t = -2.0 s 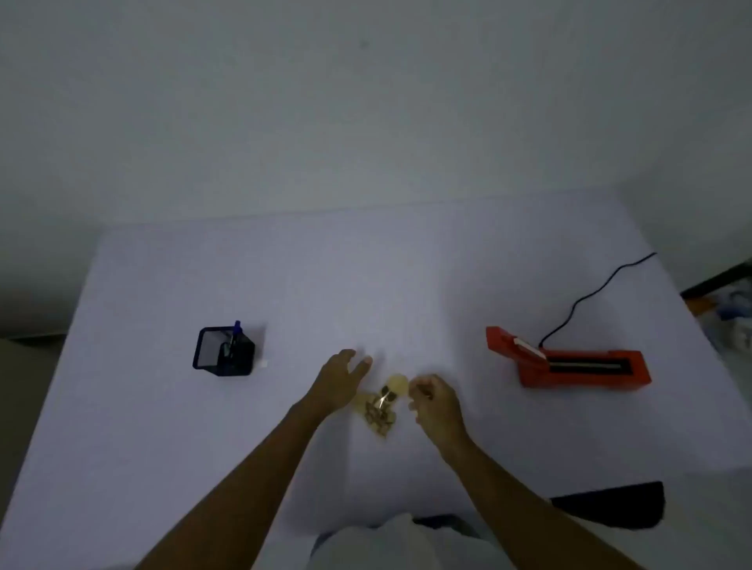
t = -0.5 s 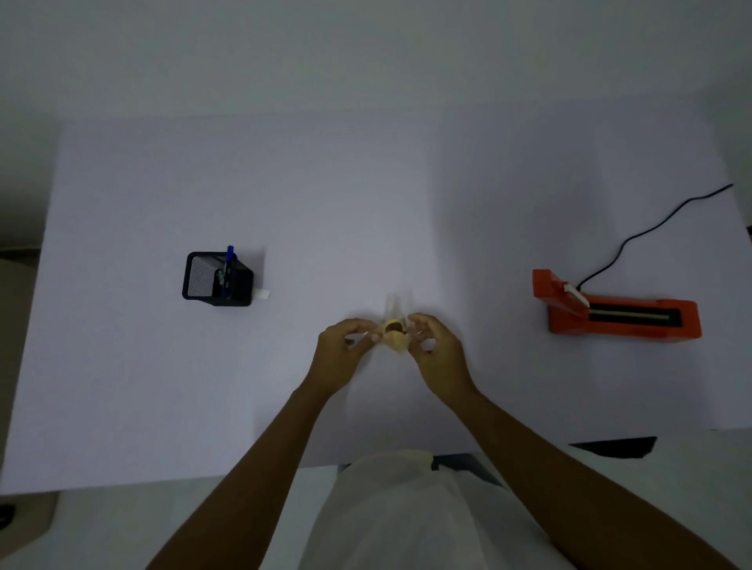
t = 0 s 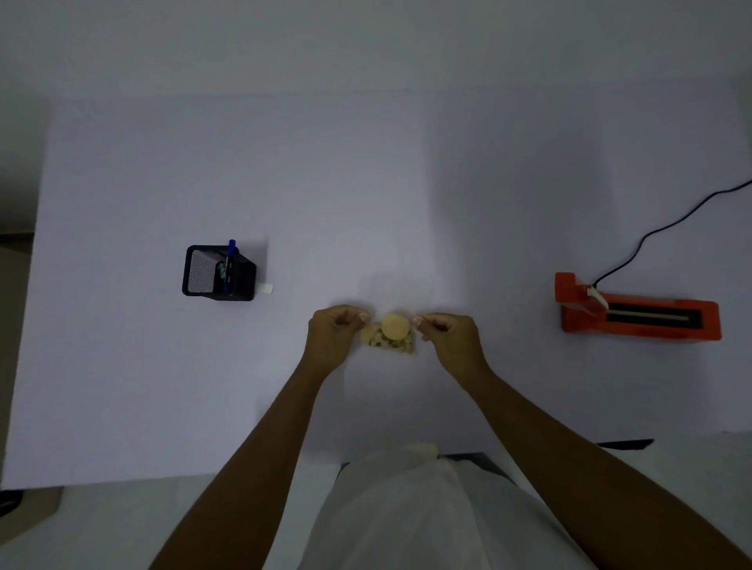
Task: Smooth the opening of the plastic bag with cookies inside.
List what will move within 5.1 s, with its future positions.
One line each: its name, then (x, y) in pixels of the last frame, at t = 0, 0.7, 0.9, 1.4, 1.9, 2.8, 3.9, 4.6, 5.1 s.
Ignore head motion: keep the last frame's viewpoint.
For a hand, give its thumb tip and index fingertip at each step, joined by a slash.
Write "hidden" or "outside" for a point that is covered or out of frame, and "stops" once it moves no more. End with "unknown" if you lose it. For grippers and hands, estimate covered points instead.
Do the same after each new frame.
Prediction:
left hand: (365, 318)/(367, 319) (382, 310)/(382, 317) (381, 310)/(382, 317) (382, 312)/(370, 326) (381, 315)/(368, 326) (378, 320)/(387, 310) (393, 313)/(376, 304) (390, 315)/(386, 293) (386, 312)/(394, 295)
right hand: (418, 322)/(415, 324) (412, 314)/(411, 314) (412, 314)/(410, 314) (407, 316)/(417, 329) (410, 319)/(432, 334) (406, 321)/(401, 320) (421, 324)/(404, 317) (419, 317)/(414, 296) (414, 307)/(407, 296)

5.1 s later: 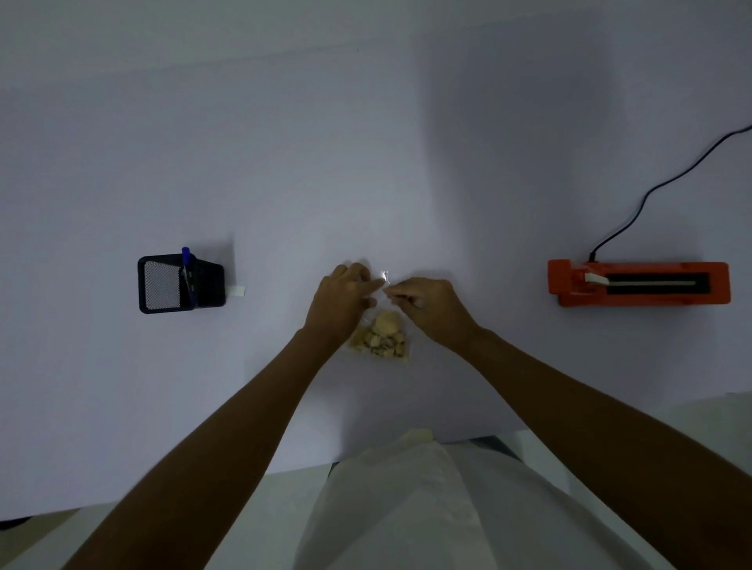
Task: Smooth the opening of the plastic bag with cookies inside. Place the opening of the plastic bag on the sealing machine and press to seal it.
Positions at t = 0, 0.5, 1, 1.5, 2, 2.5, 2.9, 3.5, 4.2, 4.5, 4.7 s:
clear plastic bag of cookies: (383, 326) (386, 324) (385, 325) (403, 344) (410, 380) (444, 413) (527, 400) (664, 366) (664, 338) (668, 336) (671, 335)
left hand: (370, 304)/(377, 285) (375, 298)/(349, 273) (374, 291)/(364, 311) (383, 314)/(388, 317) (384, 347)/(390, 349) (412, 370)/(424, 370) (497, 363)/(509, 367) (651, 337)/(651, 344) (643, 310)/(638, 320) (644, 308)/(645, 314) (646, 308)/(648, 315)
right hand: (398, 298)/(389, 287) (399, 294)/(399, 279) (401, 296)/(400, 281) (412, 314)/(427, 288) (430, 361)/(420, 342) (472, 386)/(459, 384) (559, 377)/(534, 385) (685, 342)/(661, 349) (688, 321)/(668, 330) stops

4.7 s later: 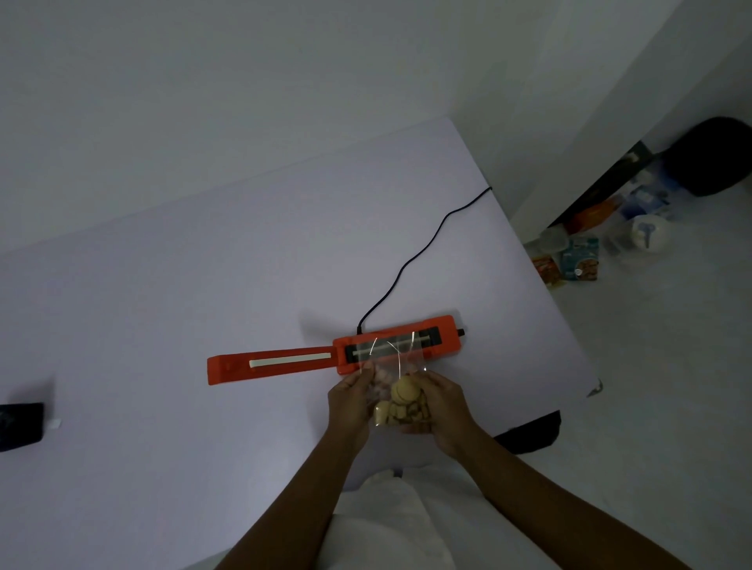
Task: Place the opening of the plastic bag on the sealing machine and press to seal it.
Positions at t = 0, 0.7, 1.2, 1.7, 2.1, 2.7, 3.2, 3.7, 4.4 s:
orange heat sealer with hinged lid: (382, 348) (382, 348) (382, 349) (381, 350) (394, 347) (400, 338) stops
left hand: (372, 369)/(383, 374) (369, 372)/(381, 378) (290, 376)/(278, 358) (303, 371)/(294, 337) (342, 360)/(342, 334) (390, 350)/(388, 318) (407, 347)/(403, 319) (405, 346)/(405, 320) (401, 349)/(399, 334)

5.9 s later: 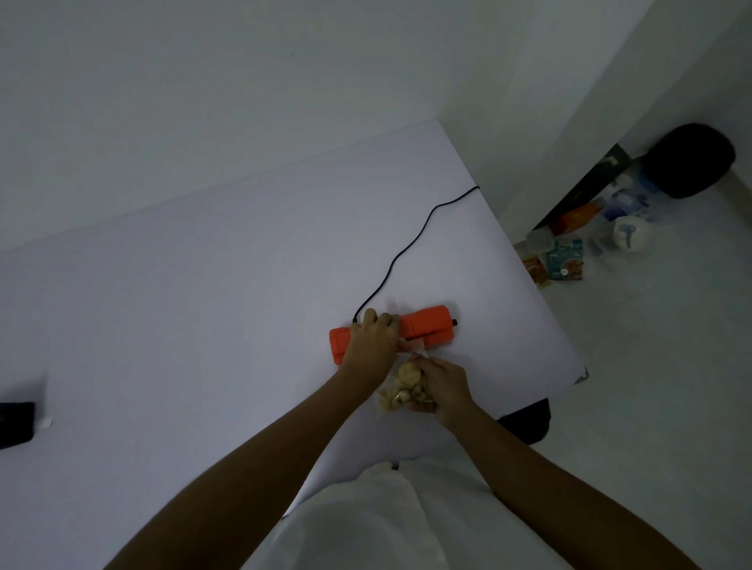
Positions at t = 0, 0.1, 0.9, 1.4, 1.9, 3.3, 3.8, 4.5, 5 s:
clear plastic bag of cookies: (404, 380) (405, 380) (400, 379) (399, 377) (399, 377) (398, 371) (394, 370) (391, 361) (406, 348)
orange heat sealer with hinged lid: (392, 333) (392, 333) (380, 341) (373, 342) stops
left hand: (390, 342)/(392, 322) (387, 345)/(391, 323) (316, 345)/(317, 320) (280, 365)/(280, 343) (357, 372)/(363, 380) (373, 344)/(383, 353) (372, 338)/(381, 344) (378, 332)/(385, 348) (390, 347)/(398, 351)
right hand: (409, 357)/(407, 367) (409, 356)/(406, 367) (408, 360)/(408, 368) (407, 361)/(408, 368) (410, 359)/(407, 369) (436, 336)/(431, 303) stops

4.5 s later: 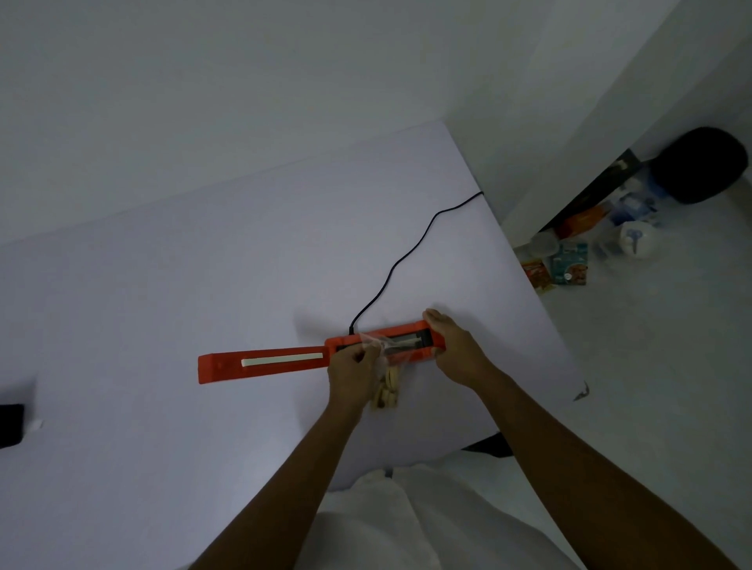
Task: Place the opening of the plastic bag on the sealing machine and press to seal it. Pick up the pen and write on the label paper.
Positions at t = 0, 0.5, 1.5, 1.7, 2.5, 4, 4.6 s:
clear plastic bag of cookies: (387, 376) (402, 365) (229, 456) (169, 468) (170, 406) (184, 411) (184, 411)
orange heat sealer with hinged lid: (371, 346) (371, 348) (397, 340) stops
left hand: (375, 345)/(381, 361) (386, 363)/(394, 367) (179, 444)/(197, 445) (105, 449)/(121, 451) (122, 375)/(128, 382) outside outside
right hand: (438, 351)/(431, 312) (437, 352)/(430, 315) (244, 442)/(238, 436) (183, 453)/(178, 449) (184, 394)/(179, 402) outside outside

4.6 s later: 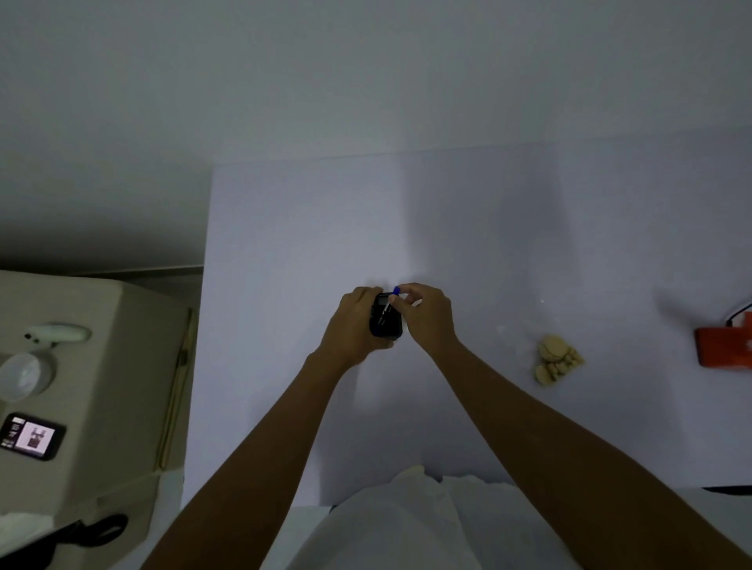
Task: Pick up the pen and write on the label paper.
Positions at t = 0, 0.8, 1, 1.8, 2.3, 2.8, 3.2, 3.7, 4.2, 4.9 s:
blue marker pen: (390, 301) (441, 325) (453, 318) (462, 331) (510, 291) (470, 330) (463, 321) (463, 319) (462, 319) (411, 310)
left hand: (396, 347)/(380, 295) (366, 349)/(341, 291) (381, 335)/(362, 292) (436, 359)/(430, 385) (402, 364)/(413, 378) (416, 333)/(400, 332) (416, 328)/(398, 335) (415, 322)/(387, 323) stops
right hand: (393, 298)/(395, 295) (429, 306)/(415, 299) (424, 316)/(409, 323) (440, 326)/(439, 348) (498, 273)/(491, 298) (456, 310)/(446, 338) (450, 302)/(440, 328) (451, 301)/(439, 327) (451, 301)/(440, 326) (408, 326)/(409, 329)

